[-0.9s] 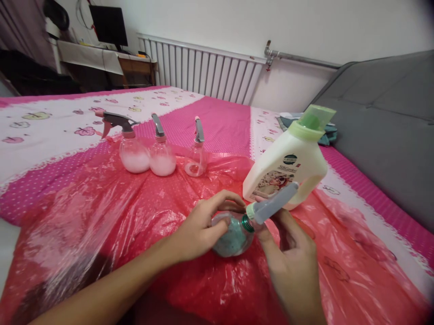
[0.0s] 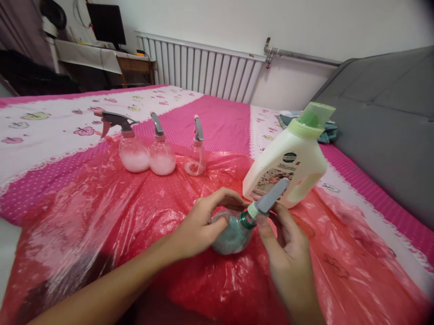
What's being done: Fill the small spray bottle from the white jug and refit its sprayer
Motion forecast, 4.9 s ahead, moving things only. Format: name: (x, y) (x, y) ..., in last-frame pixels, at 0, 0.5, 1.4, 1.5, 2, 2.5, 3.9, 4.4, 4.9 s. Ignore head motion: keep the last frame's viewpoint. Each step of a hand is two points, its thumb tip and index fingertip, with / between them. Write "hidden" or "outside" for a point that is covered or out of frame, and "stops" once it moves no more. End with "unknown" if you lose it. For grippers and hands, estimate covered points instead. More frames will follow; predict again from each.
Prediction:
gray trigger sprayer with light green collar: (269, 199) (265, 199) (264, 205) (259, 206) (264, 204) (273, 202) stops
left hand: (233, 219)/(248, 207) (234, 220)/(249, 208) (246, 233)/(248, 201) (246, 234)/(248, 202) (247, 233)/(248, 201) (248, 230)/(248, 204) (246, 221)/(253, 211) stops
right hand: (256, 213)/(255, 201) (253, 215)/(249, 199) (250, 217)/(248, 200) (248, 217)/(247, 201) (248, 215)/(248, 201) (256, 214)/(259, 203) stops

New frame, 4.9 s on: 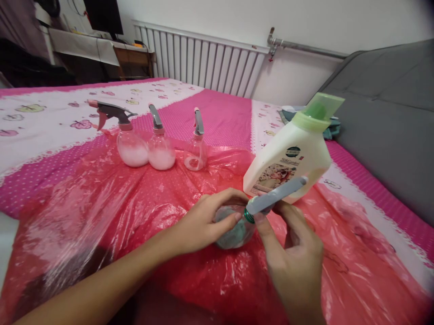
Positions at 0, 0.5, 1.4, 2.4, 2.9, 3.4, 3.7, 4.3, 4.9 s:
left hand: (243, 217)/(253, 207) (244, 216)/(253, 204) (246, 218)/(255, 206) (244, 217)/(255, 206) (247, 218)/(254, 206) (243, 210)/(250, 198) (242, 209)/(247, 198) (241, 210)/(248, 199) (243, 211)/(252, 202)
right hand: (256, 213)/(259, 201) (258, 211)/(261, 200) (261, 207)/(257, 196) (262, 205)/(264, 194) (258, 207)/(258, 191) (261, 205)/(264, 189) (259, 207)/(261, 190) (262, 205)/(261, 192) (260, 208)/(262, 193)

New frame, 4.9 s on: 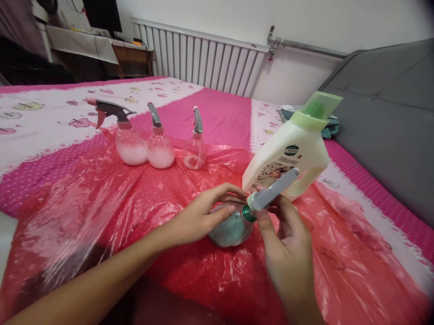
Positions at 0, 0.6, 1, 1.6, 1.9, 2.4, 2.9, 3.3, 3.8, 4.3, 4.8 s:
left hand: (242, 209)/(250, 200) (240, 208)/(249, 200) (242, 209)/(250, 201) (240, 207)/(245, 194) (241, 206)/(244, 195) (241, 206)/(243, 194) (241, 206)/(245, 196) stops
right hand: (258, 206)/(260, 191) (252, 208)/(254, 194) (254, 208)/(254, 195) (252, 210)/(252, 197) (255, 209)/(254, 194) (256, 207)/(256, 194) (256, 208)/(258, 195) (256, 207)/(255, 193) (257, 209)/(257, 194) (259, 206)/(263, 194) (251, 209)/(255, 193)

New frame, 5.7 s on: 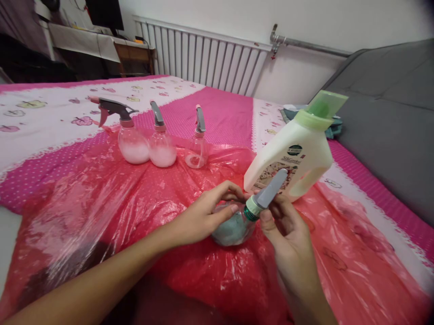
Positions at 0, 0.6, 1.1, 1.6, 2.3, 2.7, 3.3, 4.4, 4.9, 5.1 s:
gray trigger sprayer with light green collar: (269, 191) (269, 201) (288, 196) (264, 199) (276, 193) (275, 198) (277, 199) (285, 193) (281, 193) (277, 194)
left hand: (245, 207)/(249, 201) (252, 219)/(257, 200) (248, 217)/(251, 202) (250, 219)/(255, 200) (251, 222)/(256, 202) (251, 222)/(257, 201) (249, 214)/(255, 202) stops
right hand: (258, 207)/(258, 194) (244, 213)/(255, 195) (257, 208)/(262, 192) (247, 209)/(249, 196) (261, 206)/(257, 195) (254, 210)/(254, 198) (254, 207)/(257, 196) (264, 205)/(262, 192) (262, 206)/(260, 194) (260, 208)/(258, 197)

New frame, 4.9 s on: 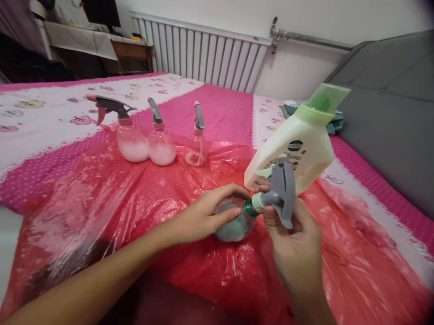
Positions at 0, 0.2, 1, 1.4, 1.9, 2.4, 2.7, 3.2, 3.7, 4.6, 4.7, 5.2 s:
gray trigger sprayer with light green collar: (281, 189) (277, 190) (284, 189) (277, 191) (287, 190) (281, 190) (282, 189) (278, 189) (269, 190) (275, 190) (270, 193) (273, 197)
left hand: (248, 212)/(256, 201) (248, 212)/(255, 201) (250, 214)/(257, 203) (252, 221)/(258, 209) (252, 220)/(258, 209) (251, 219)/(258, 207) (252, 219)/(258, 207) (251, 218)/(260, 194) (250, 215)/(258, 199) (246, 211)/(254, 193) (246, 211)/(255, 192) (245, 213)/(255, 197)
right hand: (261, 203)/(259, 191) (259, 204)/(258, 194) (263, 204)/(262, 195) (261, 208)/(261, 196) (264, 202)/(263, 196) (261, 206)/(264, 195) (261, 203)/(261, 198) (260, 204)/(261, 194) (257, 204)/(257, 192) (257, 203)/(254, 195) (254, 205)/(251, 194) (256, 208)/(256, 199)

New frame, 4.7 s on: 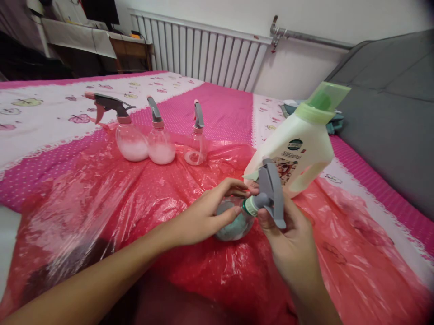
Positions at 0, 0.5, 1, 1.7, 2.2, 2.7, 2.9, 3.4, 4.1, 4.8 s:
clear green round spray bottle: (234, 219) (229, 223) (228, 224) (226, 221) (230, 227) (231, 222) (232, 220) stops
gray trigger sprayer with light green collar: (269, 191) (272, 195) (272, 194) (276, 193) (275, 192) (274, 191) (273, 191) (275, 189) (275, 190) (281, 190)
left hand: (245, 210)/(254, 190) (244, 211)/(254, 195) (243, 213)/(253, 197) (240, 215)/(248, 196) (240, 218)/(248, 196) (243, 213)/(249, 196) (244, 211)/(252, 195) (245, 208)/(253, 193) (250, 220)/(258, 203) (251, 219)/(258, 202)
right hand: (253, 204)/(250, 193) (255, 207)/(255, 197) (254, 206)/(254, 196) (262, 206)/(264, 191) unknown

